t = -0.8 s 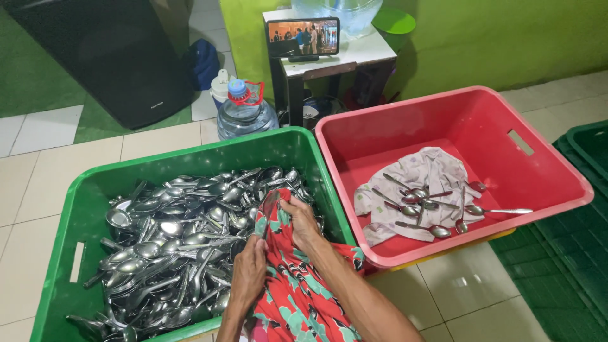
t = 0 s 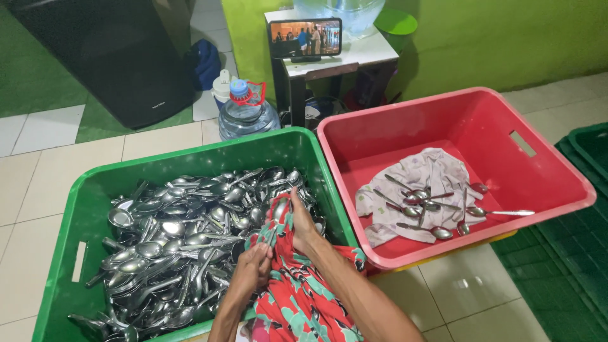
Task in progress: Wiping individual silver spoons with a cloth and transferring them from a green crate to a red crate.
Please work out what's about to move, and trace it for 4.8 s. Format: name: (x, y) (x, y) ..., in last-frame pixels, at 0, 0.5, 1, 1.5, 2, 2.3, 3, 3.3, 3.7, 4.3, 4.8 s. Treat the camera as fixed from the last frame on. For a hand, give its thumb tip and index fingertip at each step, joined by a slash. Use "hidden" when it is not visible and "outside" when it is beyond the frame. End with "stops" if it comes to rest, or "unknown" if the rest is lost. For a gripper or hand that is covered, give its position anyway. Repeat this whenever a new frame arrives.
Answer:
red floral cloth: (298, 285) (300, 288) (299, 291) (303, 292) stops
silver spoon: (277, 217) (281, 219) (262, 209) (269, 208) (255, 212) (234, 229) (247, 223) (246, 222) (223, 228) (218, 215) (259, 229)
left hand: (263, 244)/(271, 257) (271, 246)/(280, 260) (260, 238)/(270, 248) (267, 239)/(273, 246) (247, 231)/(254, 227) (212, 211)/(235, 215) (242, 225)/(239, 220) (240, 216)/(246, 219) (213, 217)/(219, 216) (221, 217)/(231, 212) (261, 234)/(264, 251)
right hand: (296, 187)/(274, 203) (300, 196)/(285, 207) (275, 208)/(261, 211) (270, 211)/(267, 221) (263, 218)/(266, 227) (248, 241)/(256, 252) (248, 245)/(248, 232) (254, 240)/(252, 229) (244, 254)/(257, 257) (258, 234)/(245, 243) (266, 210)/(259, 198)

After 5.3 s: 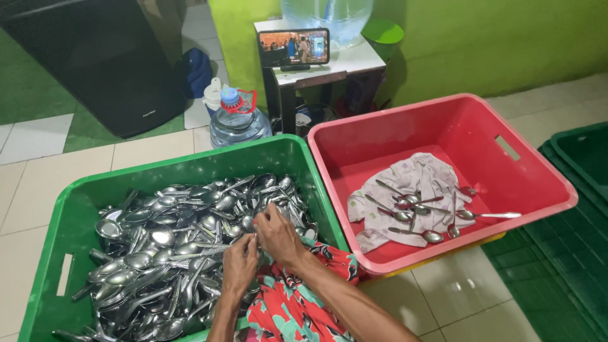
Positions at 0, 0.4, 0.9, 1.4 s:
red floral cloth: (295, 299) (294, 286) stops
silver spoon: (251, 231) (238, 222) (260, 233) (269, 241)
left hand: (256, 241)/(262, 240) (239, 235)/(246, 232) (263, 237)/(271, 240) (270, 241)/(274, 264)
right hand: (259, 222)/(261, 223) (295, 196)/(299, 203) (264, 218)/(258, 209) (282, 210)/(276, 199)

